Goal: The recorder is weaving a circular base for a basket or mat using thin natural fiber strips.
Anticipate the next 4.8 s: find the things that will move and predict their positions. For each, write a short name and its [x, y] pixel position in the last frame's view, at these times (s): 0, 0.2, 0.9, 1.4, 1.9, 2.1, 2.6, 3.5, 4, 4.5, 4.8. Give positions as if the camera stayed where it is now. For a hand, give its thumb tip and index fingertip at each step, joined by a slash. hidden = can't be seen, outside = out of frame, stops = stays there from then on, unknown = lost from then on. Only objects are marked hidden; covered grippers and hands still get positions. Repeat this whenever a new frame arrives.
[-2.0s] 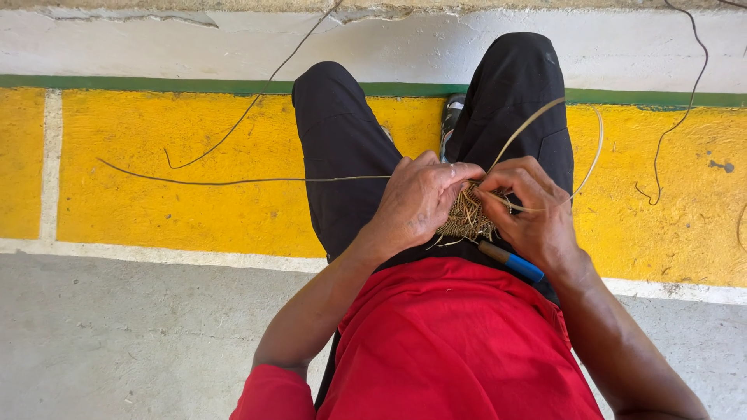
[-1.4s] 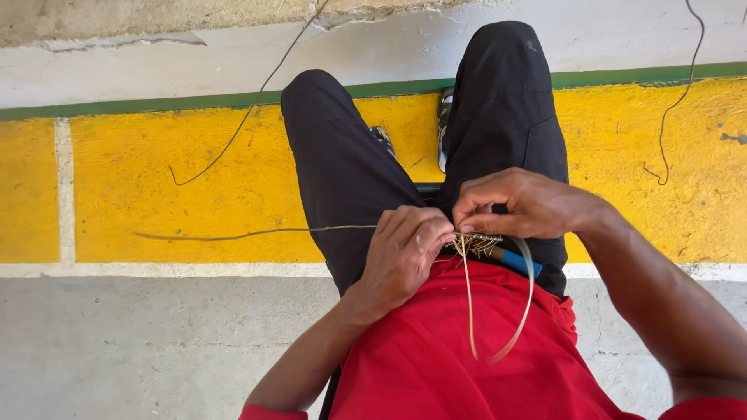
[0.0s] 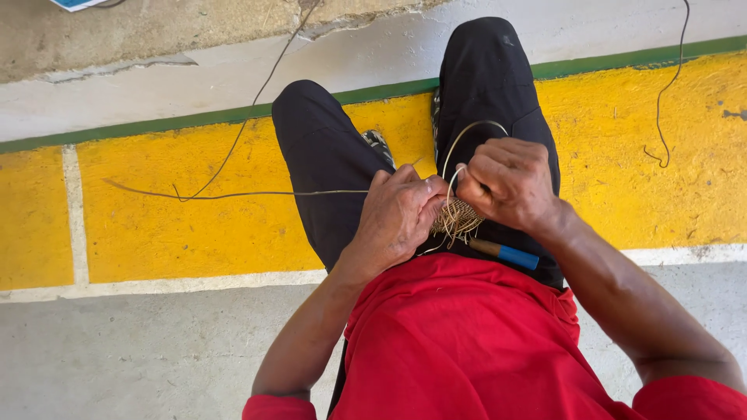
thin pale fiber strip: [476, 124] [485, 125] [499, 213] [454, 103] [499, 93] [508, 51] [517, 94] [520, 138] [479, 281] [461, 138] [481, 116]
left hand: [448, 199]/[447, 196] [443, 198]/[458, 186] [444, 196]/[457, 188] [441, 195]/[455, 188] [439, 187]/[454, 179] [437, 188]/[453, 178] [436, 186]/[451, 176] [435, 189]/[449, 176] [428, 209]/[448, 190] [433, 208]/[449, 195] [428, 204]/[445, 192]
right hand: [462, 165]/[493, 182] [468, 178]/[487, 184] [462, 169]/[459, 167] [453, 82]/[480, 104] [639, 134]/[630, 120] [481, 192]/[495, 172] [465, 195]/[473, 187] [452, 200]/[454, 191] [466, 209]/[460, 200] [496, 99]/[481, 105] [454, 180]/[449, 176]

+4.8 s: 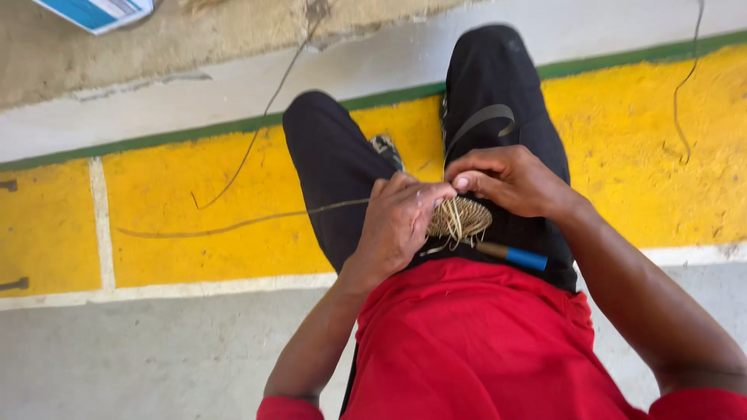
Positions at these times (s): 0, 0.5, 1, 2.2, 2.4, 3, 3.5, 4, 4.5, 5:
round woven fiber base: [459, 218] [464, 223] [460, 222] [440, 237] [442, 238] [448, 236] [445, 233] [456, 219] [463, 214] [457, 211]
thin pale fiber strip: [484, 113] [453, 119] [444, 99] [517, 240] [530, 247] [520, 174] [524, 246] [515, 110] [420, 158] [524, 148]
left hand: [433, 204]/[449, 192] [442, 210]/[457, 196] [437, 221]/[455, 191] [419, 263]/[411, 252] [413, 261]/[429, 243] [421, 261]/[424, 250] [441, 266]/[433, 246] [445, 210]/[449, 196] [450, 192]/[451, 190] [440, 187]/[456, 178]
right hand: [459, 179]/[454, 175] [460, 45]/[483, 76] [451, 97]/[473, 113] [482, 245]/[468, 234] [482, 247]/[469, 241] [483, 236]/[472, 232] [476, 248]/[476, 236] [474, 201]/[471, 188] [448, 150]/[474, 159] [596, 130]/[582, 139]

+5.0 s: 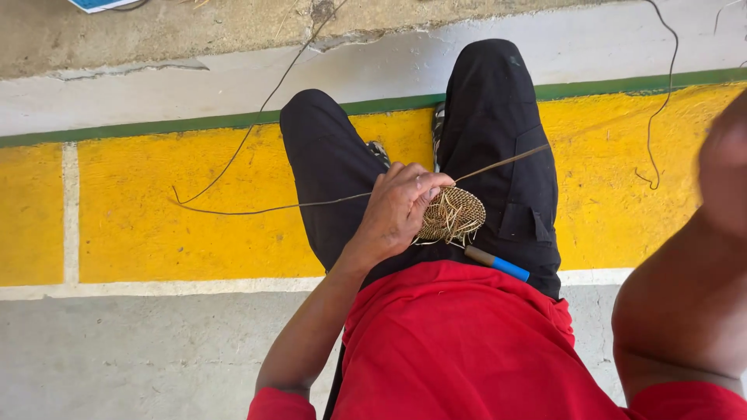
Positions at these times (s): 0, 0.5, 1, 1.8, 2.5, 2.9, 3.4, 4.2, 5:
thin pale fiber strip: [525, 154] [526, 115] [531, 197] [482, 294] [450, 200] [462, 237] [412, 102] [470, 78] [520, 134]
left hand: [436, 191]/[451, 182] [436, 188]/[449, 175] [439, 192]/[452, 179] [440, 213]/[457, 201] [440, 218]/[455, 209] [441, 209]/[453, 201] [434, 213]/[448, 204] [432, 196]/[447, 184] [435, 205]/[451, 183]
right hand: [594, 141]/[580, 149] [470, 199]/[478, 192] [455, 202]/[459, 194] [459, 200]/[447, 194] [457, 148]/[455, 151] [438, 160]/[465, 173] outside [471, 206]/[476, 183] [459, 210]/[462, 202]

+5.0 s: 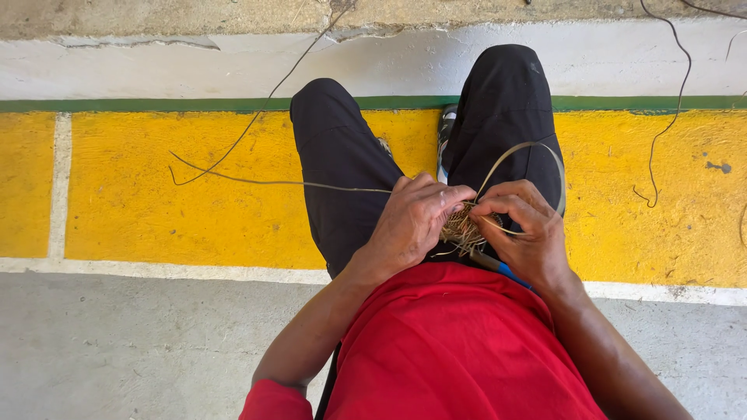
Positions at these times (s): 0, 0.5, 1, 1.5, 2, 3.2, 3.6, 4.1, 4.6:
round woven fiber base: [462, 228] [469, 243] [469, 245] [468, 231] [471, 227] [462, 222] [459, 220] [466, 225] [465, 224]
thin pale fiber strip: [546, 147] [539, 300] [533, 328] [498, 196] [471, 133] [504, 124] [507, 140] [483, 247] [467, 184]
left hand: [453, 209]/[472, 189] [450, 244]/[454, 224] [454, 243]/[449, 233] [454, 212]/[457, 204] [459, 206]/[459, 202] [450, 193]/[462, 185] [452, 193]/[462, 186] [454, 203]/[470, 194] [450, 198]/[464, 193]
right hand: [475, 216]/[481, 209] [482, 219]/[473, 212] [466, 238]/[454, 234] [471, 174]/[456, 165] [485, 14]/[469, 23] [478, 206]/[481, 198] [475, 206]/[482, 200] [468, 189]/[455, 181] [484, 170]/[472, 155]

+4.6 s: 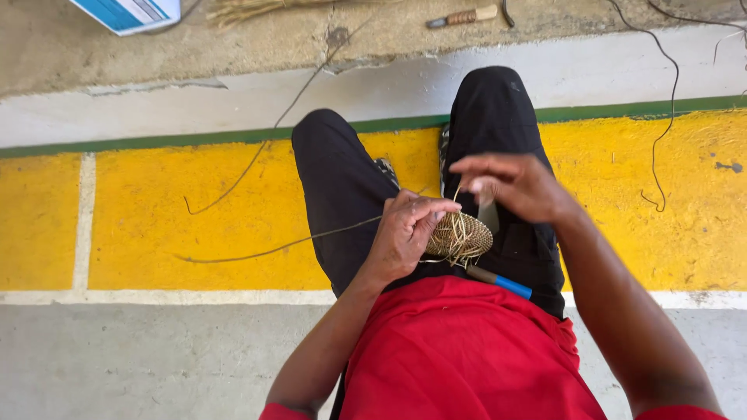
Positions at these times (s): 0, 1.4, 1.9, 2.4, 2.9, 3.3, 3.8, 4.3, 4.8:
round woven fiber base: [459, 236] [456, 236] [456, 241] [464, 255] [445, 259] [457, 260] [457, 259] [465, 249] [469, 251]
thin pale fiber strip: [460, 196] [505, 151] [520, 168] [486, 196] [491, 316] [504, 308] [481, 191] [489, 182] [515, 184]
left hand: [442, 211]/[455, 205] [441, 213]/[452, 204] [440, 223]/[460, 205] [456, 257]/[462, 229] [442, 283]/[418, 269] [444, 276]/[438, 262] [449, 258]/[446, 251] [459, 233]/[459, 227] [456, 234]/[470, 224]
right hand: [474, 181]/[462, 168] [471, 223]/[473, 214] [464, 225]/[467, 218] [472, 258]/[477, 240] [475, 288]/[478, 272] [478, 251]/[471, 246] [551, 127]/[546, 126] [478, 220]/[479, 222] [485, 234]/[485, 230]

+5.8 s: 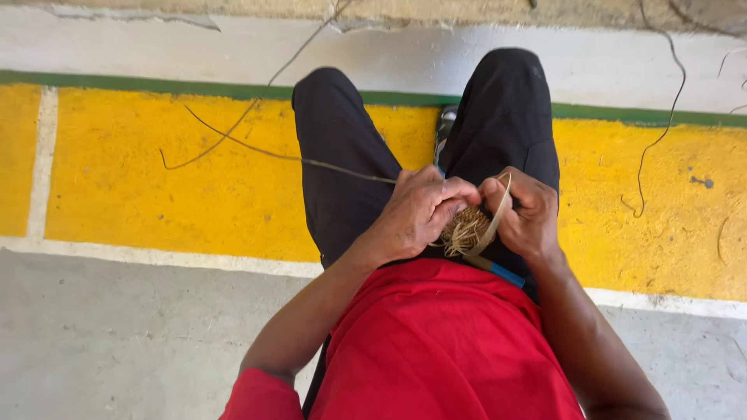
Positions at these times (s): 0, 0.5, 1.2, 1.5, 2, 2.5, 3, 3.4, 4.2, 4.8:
thin pale fiber strip: [502, 208] [535, 172] [539, 142] [536, 159] [480, 294] [468, 244] [490, 137] [575, 145] [523, 168] [522, 198]
left hand: [463, 208]/[475, 201] [462, 201]/[468, 202] [459, 202]/[471, 195] [458, 203]/[474, 194] [459, 217]/[477, 212] [455, 211]/[467, 207] [460, 216]/[471, 213] [451, 203]/[457, 199] [446, 205]/[468, 194] [447, 216]/[468, 198]
right hand: [487, 181]/[487, 195] [592, 140]/[564, 167] [479, 213]/[485, 206] [474, 211]/[481, 209] [475, 210]/[465, 209] [474, 197]/[465, 186] [532, 9]/[541, 66] [746, 174]/[727, 110] [471, 219]/[479, 211] [466, 227]/[474, 218]

